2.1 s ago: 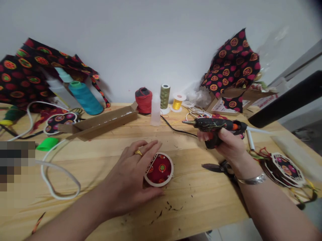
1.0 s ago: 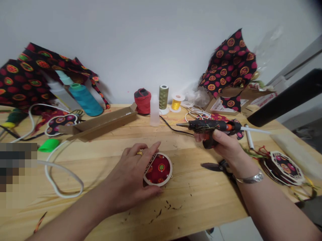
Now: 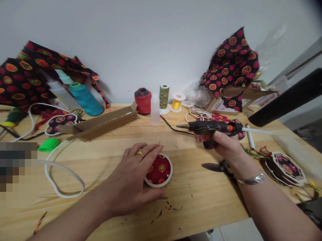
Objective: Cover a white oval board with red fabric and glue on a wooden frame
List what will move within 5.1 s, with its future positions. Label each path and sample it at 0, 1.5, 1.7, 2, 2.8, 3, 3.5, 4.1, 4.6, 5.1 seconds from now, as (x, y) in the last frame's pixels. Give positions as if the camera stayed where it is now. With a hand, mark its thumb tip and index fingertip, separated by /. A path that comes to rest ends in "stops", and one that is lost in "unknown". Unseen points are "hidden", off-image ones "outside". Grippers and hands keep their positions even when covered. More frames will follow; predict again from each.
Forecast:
round wooden frame with red fabric: (158, 169) (159, 170) (158, 169) (157, 170) (157, 170) (157, 170) (154, 171) (154, 171) (156, 159) (156, 153)
black hot glue gun: (210, 127) (209, 127) (208, 127) (206, 131) (182, 143) (185, 139) (181, 133) stops
left hand: (162, 190)/(162, 148) (162, 179)/(164, 146) (163, 181)/(160, 144) (159, 190)/(159, 145) (155, 187)/(159, 145) (154, 187)/(159, 145) (137, 142)/(138, 130) (136, 140)/(138, 132) (141, 143)/(143, 137) (150, 154)/(158, 147)
right hand: (214, 133)/(203, 138) (212, 132)/(203, 139) (213, 134)/(203, 139) (201, 140)/(197, 141) (190, 139)/(181, 136) (189, 130)/(181, 131) (149, 192)/(150, 154) (153, 188)/(151, 147) (156, 171)/(157, 133) (161, 158)/(165, 128)

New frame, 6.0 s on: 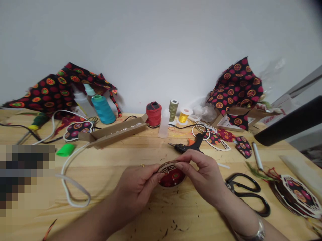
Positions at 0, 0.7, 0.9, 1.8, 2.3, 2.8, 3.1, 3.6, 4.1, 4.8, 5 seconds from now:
round wooden frame with red fabric: (172, 175) (169, 182) (169, 183) (165, 178) (169, 196) (173, 180) (172, 182) (172, 182) (164, 164) (163, 168) (162, 171)
left hand: (162, 176)/(171, 175) (167, 177)/(175, 168) (165, 176)/(171, 177) (162, 166)/(163, 175) (168, 178)/(169, 189) (168, 171)/(170, 183) (168, 173)/(170, 183) (167, 173)/(171, 174) (157, 158)/(163, 156) (156, 158)/(158, 158) (155, 162)/(155, 167)
right hand: (177, 163)/(176, 165) (176, 164)/(175, 169) (175, 166)/(173, 171) (172, 162)/(176, 172) (167, 172)/(174, 181) (175, 161)/(178, 167) (174, 162)/(179, 169) (175, 160)/(177, 170) (175, 162)/(178, 171) (173, 165)/(179, 175) (172, 170)/(180, 179)

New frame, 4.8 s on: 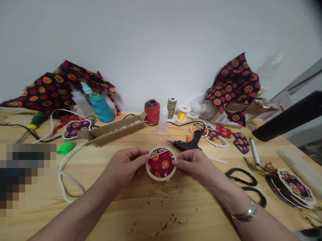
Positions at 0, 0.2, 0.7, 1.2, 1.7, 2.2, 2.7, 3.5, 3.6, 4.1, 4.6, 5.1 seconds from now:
round wooden frame with red fabric: (161, 164) (161, 167) (160, 171) (160, 176) stops
left hand: (155, 154)/(156, 154) (154, 159)/(154, 163) (152, 162)/(153, 168) (152, 164)/(156, 170) (153, 165)/(157, 168) (152, 164)/(157, 168) (159, 179)/(161, 164) (158, 186)/(163, 168) (158, 186)/(163, 170) (158, 185)/(161, 169) (158, 184)/(160, 151) (159, 185)/(161, 159)
right hand: (171, 161)/(177, 170) (170, 166)/(178, 175) (169, 170)/(182, 180) (167, 190)/(158, 160) (167, 187)/(159, 153) (168, 185)/(159, 153) (168, 185)/(158, 154) (168, 185)/(160, 153) (168, 185)/(160, 153) (168, 183)/(159, 154) (167, 185)/(157, 155) (170, 182)/(162, 147)

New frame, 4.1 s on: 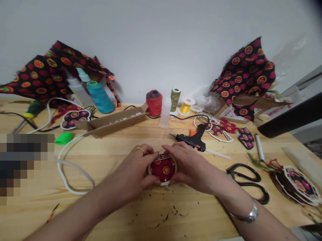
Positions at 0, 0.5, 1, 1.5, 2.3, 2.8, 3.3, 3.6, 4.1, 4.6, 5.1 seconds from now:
left hand: (159, 179)/(162, 162) (160, 178)/(161, 144) (160, 178)/(163, 153) (161, 180)/(166, 160) (160, 179)/(165, 154) (136, 194)/(153, 179) (138, 194)/(154, 180) (157, 181)/(154, 151) (158, 182)/(155, 150) (139, 168)/(141, 177) (155, 181)/(161, 182)
right hand: (170, 177)/(161, 148) (169, 179)/(159, 148) (172, 176)/(165, 141) (171, 173)/(164, 142) (172, 174)/(163, 144) (174, 175)/(164, 146) (173, 175)/(164, 144) (174, 174)/(164, 146) stops

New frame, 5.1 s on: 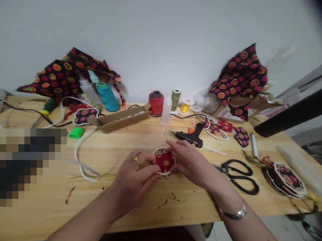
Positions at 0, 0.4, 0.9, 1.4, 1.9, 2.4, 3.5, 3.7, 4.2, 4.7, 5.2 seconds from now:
left hand: (157, 170)/(162, 171) (159, 175)/(161, 172) (158, 174)/(160, 170) (158, 175)/(163, 166) (159, 176)/(161, 172) (148, 161)/(153, 159) (150, 176)/(153, 176) (154, 179)/(155, 179) (156, 176)/(154, 177) (157, 177)/(156, 177) (157, 177)/(157, 179)
right hand: (172, 165)/(166, 141) (172, 166)/(166, 140) (172, 165)/(165, 141) (171, 169)/(166, 144) (168, 172)/(165, 143) (171, 159)/(170, 139) (166, 168)/(164, 143) (169, 166)/(165, 144) stops

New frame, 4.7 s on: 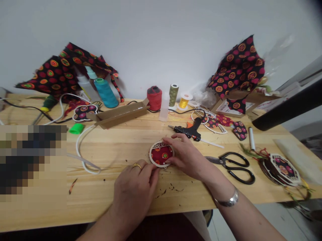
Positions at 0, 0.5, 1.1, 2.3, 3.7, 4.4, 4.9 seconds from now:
left hand: (155, 169)/(154, 169) (155, 169)/(156, 171) (142, 156)/(142, 157) (154, 198)/(154, 203) (157, 160)/(153, 139) stops

